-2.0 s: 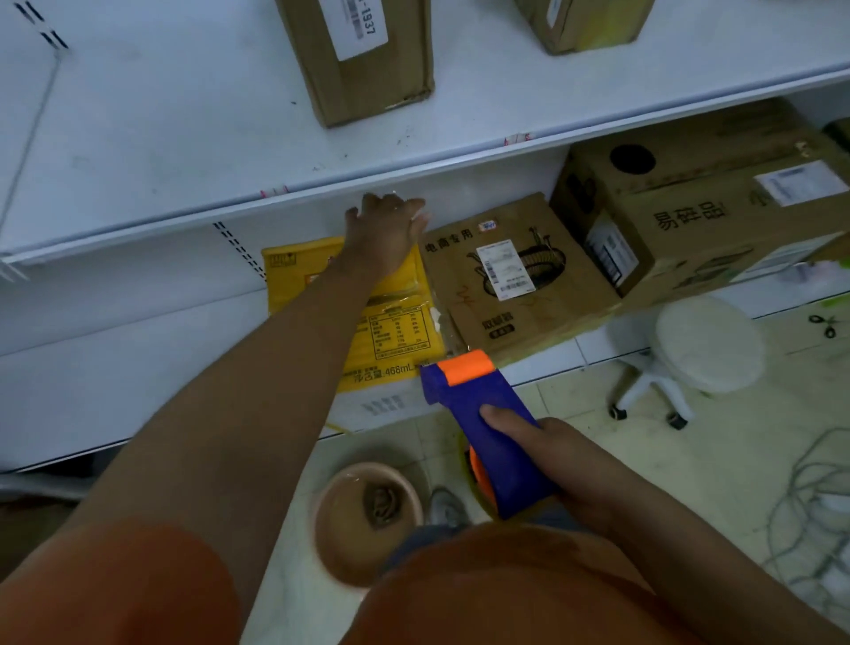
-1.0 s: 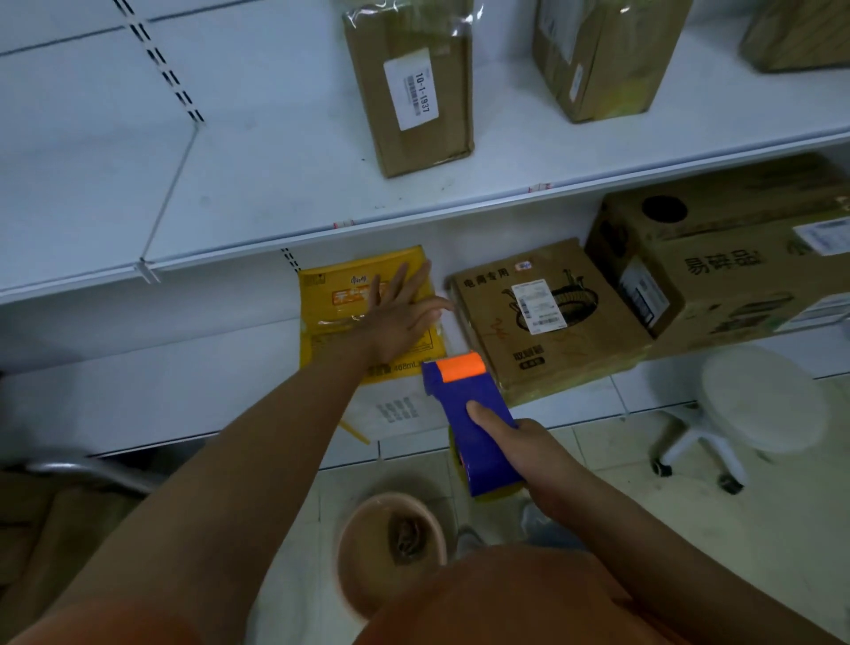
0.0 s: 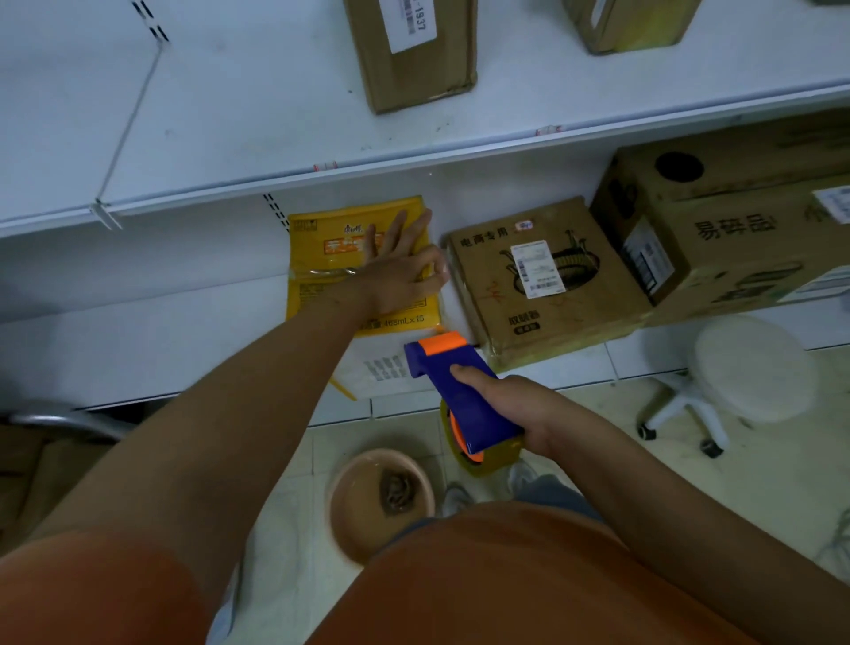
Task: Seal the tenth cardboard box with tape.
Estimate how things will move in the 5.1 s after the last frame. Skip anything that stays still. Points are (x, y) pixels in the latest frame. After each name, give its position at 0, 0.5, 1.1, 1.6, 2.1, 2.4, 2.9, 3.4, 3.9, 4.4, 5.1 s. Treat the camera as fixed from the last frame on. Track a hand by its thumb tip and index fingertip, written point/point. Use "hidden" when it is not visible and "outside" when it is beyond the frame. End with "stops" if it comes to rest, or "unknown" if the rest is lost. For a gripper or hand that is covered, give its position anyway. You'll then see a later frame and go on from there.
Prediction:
blue and orange tape dispenser: (464, 398) (541, 389) (504, 418) (513, 400) (539, 347) (539, 346) (514, 345) (519, 340) (481, 350) (481, 365) (412, 312)
yellow printed cardboard box: (365, 293) (382, 305) (377, 301) (372, 296) (368, 305) (355, 285) (351, 287) (330, 286) (325, 293) (324, 297) (320, 303)
left hand: (445, 279)/(439, 279) (461, 259)/(454, 266) (456, 264)/(451, 269) (455, 256)/(455, 266) (468, 346)/(449, 322) (441, 293)/(447, 292) (427, 308)/(435, 304) (402, 320)/(371, 235) (388, 332)/(367, 243) (395, 315)/(373, 247) (395, 358)/(371, 262)
right hand: (448, 367)/(457, 398) (521, 363)/(535, 397) (487, 392)/(500, 418) (503, 380)/(517, 413) (532, 323)/(539, 354) (530, 320)/(535, 349) (504, 322)/(510, 350) (518, 343)/(520, 361) (479, 354)/(485, 367) (478, 362)/(481, 378) (405, 307)/(412, 333)

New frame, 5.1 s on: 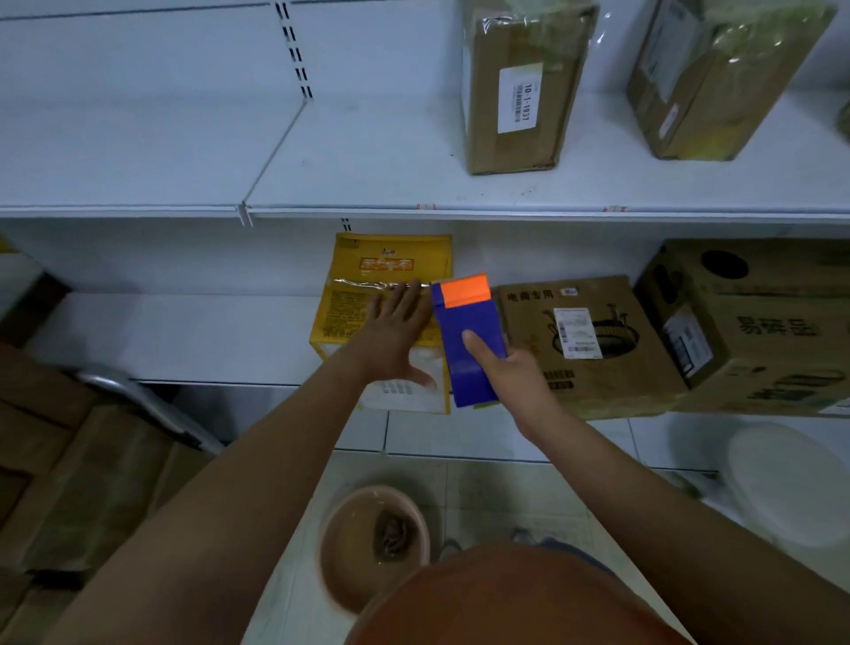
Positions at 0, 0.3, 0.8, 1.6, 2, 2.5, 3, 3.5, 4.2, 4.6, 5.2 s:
blue and orange tape dispenser: (470, 339) (458, 351) (545, 338) (563, 370) (570, 372) (592, 357) (557, 360) (494, 391) (548, 311) (544, 288) (544, 290)
yellow printed cardboard box: (385, 319) (389, 322) (429, 325) (443, 316) (441, 311) (441, 298) stops
left hand: (439, 382)/(434, 293) (346, 327)/(323, 331) (404, 329)/(404, 359) (445, 303)/(454, 335) (462, 312)/(476, 336) (542, 345)/(553, 305) (511, 364)/(517, 358) (445, 362)/(443, 362) (351, 309)/(355, 303) (360, 310)/(371, 304) (385, 270)/(380, 240)
right hand: (465, 333)/(466, 357) (454, 340)/(456, 363) (541, 329)/(536, 342) (548, 405)/(573, 407) (556, 407)/(585, 403) (590, 390)/(610, 372) (554, 396)/(572, 372) (497, 425)/(520, 404) (543, 320)/(557, 313) (532, 291)/(544, 292) (532, 295)/(549, 296)

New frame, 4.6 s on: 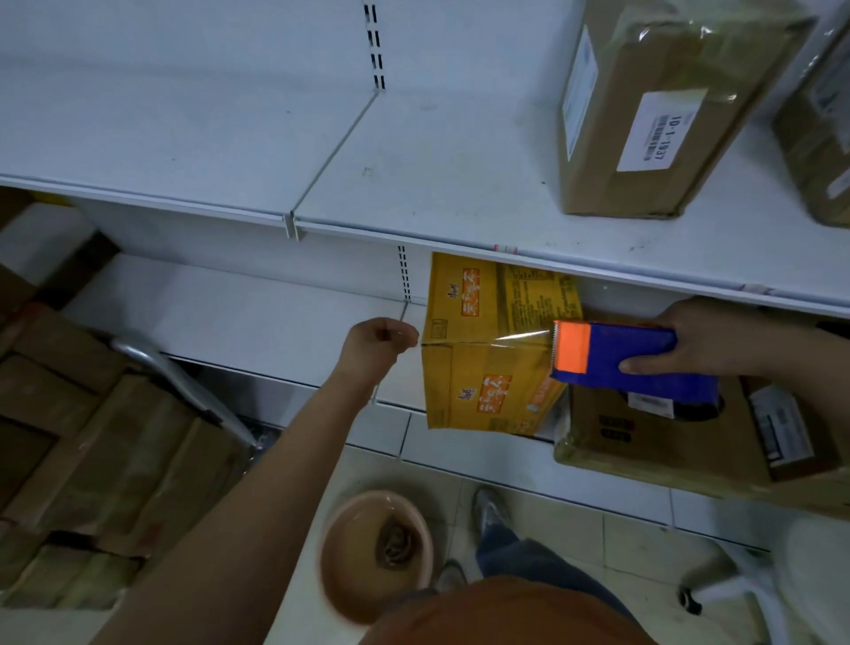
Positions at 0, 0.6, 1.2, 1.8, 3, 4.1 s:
blue and orange tape dispenser: (630, 359) (628, 360) (624, 367) (616, 373) (672, 368) (784, 416)
yellow printed cardboard box: (495, 342) (502, 344) (497, 343) (491, 346) (498, 348) (511, 351)
left hand: (403, 339)/(416, 336) (440, 307)/(438, 268) (523, 349)/(521, 293) (539, 349)/(538, 292) (609, 354)/(566, 301) (688, 320)/(649, 287)
right hand: (617, 365)/(626, 360) (614, 367)/(631, 365) (610, 376)/(626, 366) (605, 380)/(619, 372) (654, 368)/(699, 366) (801, 445)/(783, 433)

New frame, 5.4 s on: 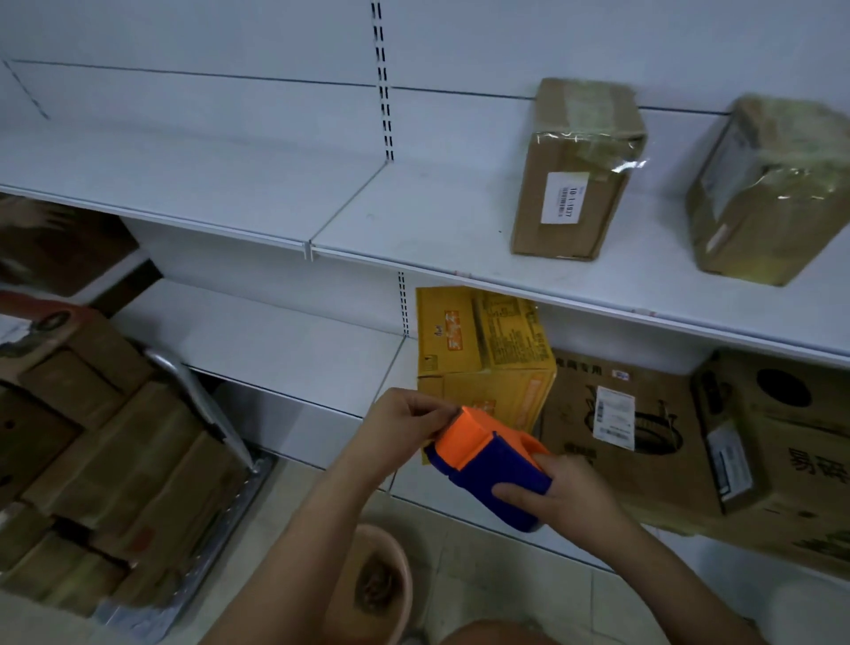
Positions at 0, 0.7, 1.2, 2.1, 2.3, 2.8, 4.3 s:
blue and orange tape dispenser: (489, 464) (419, 487) (397, 502) (389, 481) (381, 466) (347, 424) (361, 323)
left hand: (450, 405)/(464, 414) (391, 406)/(405, 424) (362, 394)/(373, 394) (373, 431)/(374, 437) (362, 448)/(375, 429) (339, 427)/(338, 389) (371, 283)/(355, 248)
right hand: (491, 485)/(514, 489) (417, 501)/(437, 505) (398, 508)/(414, 504) (386, 473)/(403, 506) (376, 456)/(390, 489) (345, 427)/(348, 448) (360, 332)/(360, 333)

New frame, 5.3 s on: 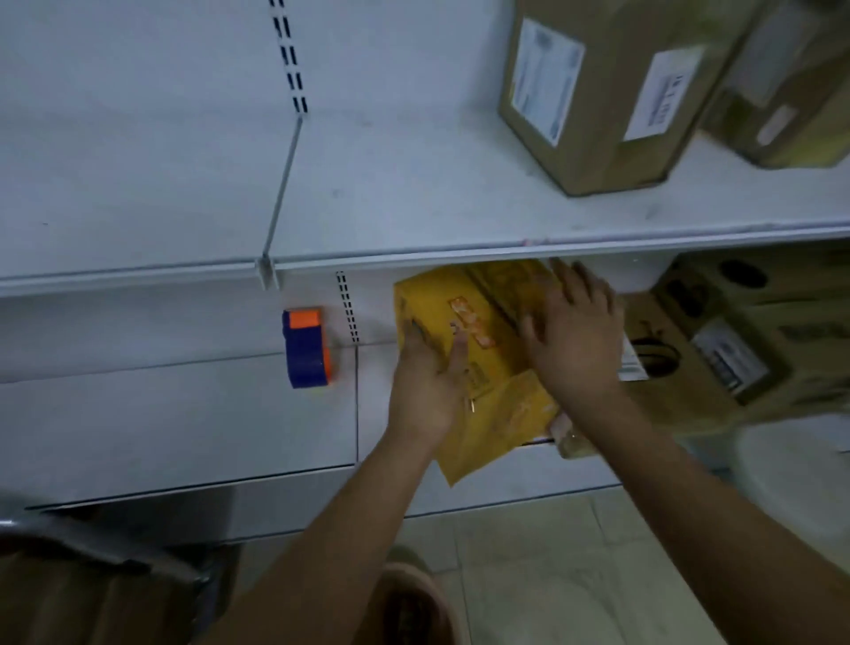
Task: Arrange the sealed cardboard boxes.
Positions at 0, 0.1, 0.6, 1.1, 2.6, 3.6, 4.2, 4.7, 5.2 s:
yellow printed cardboard box: (481, 362) (483, 359) (488, 365) (374, 505) (181, 90) (143, 50) (108, 53) stops
brown box with white number label: (614, 93) (614, 93) (614, 93) (614, 93) (614, 93) (614, 93) (614, 93) (611, 66) (461, 111)
left hand: (462, 331)/(427, 313) (518, 354)/(437, 313) (529, 455)/(460, 403) outside outside outside (461, 243)/(472, 191) (477, 204)/(475, 172) (429, 174)/(326, 129)
right hand: (528, 314)/(535, 285) (553, 314)/(578, 298) (593, 369)/(587, 374) (538, 576)/(508, 551) outside outside (674, 39)/outside outside (565, 46)/(568, 115)

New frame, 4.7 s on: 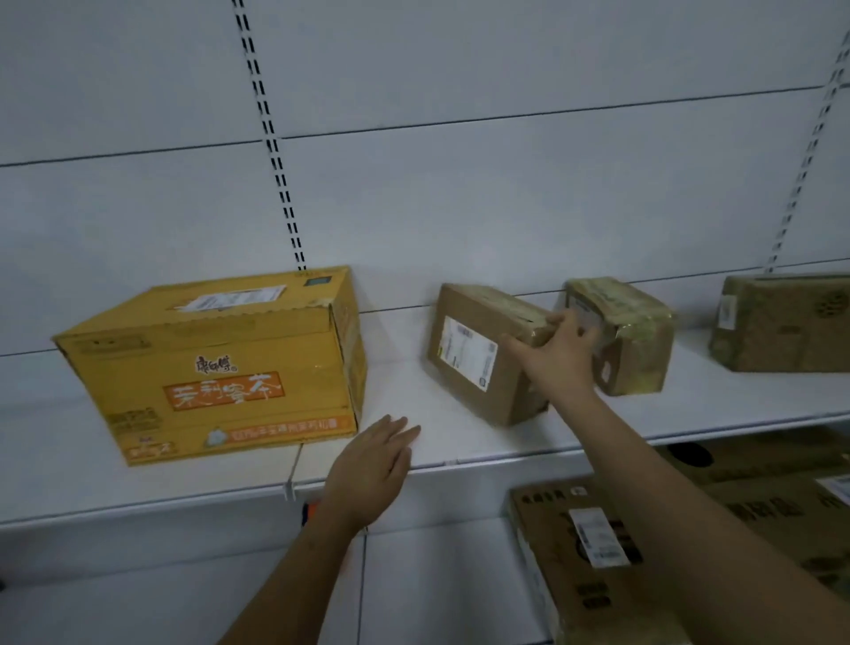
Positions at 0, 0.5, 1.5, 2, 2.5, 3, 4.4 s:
brown box with white number label: (489, 352) (410, 380) (389, 367) stops
small brown box with yellowish tape: (620, 334) (620, 334) (614, 330) (582, 330) (484, 368) (471, 373) (471, 373)
flat patterned brown box: (786, 323) (786, 323) (786, 323) (786, 323) (786, 323) (811, 319) (639, 344)
left hand: (408, 443)/(415, 417) (381, 428)/(329, 406) (484, 434)/(486, 414) (517, 403)/(501, 382) (454, 408)/(461, 369) (697, 418)/(708, 398) (669, 323)/(597, 325)
right hand: (499, 336)/(548, 321) (441, 368)/(464, 383) (584, 316)/(604, 281) (622, 319)/(642, 312) (529, 363)/(526, 388) (830, 305)/(846, 274) (687, 304)/(685, 281)

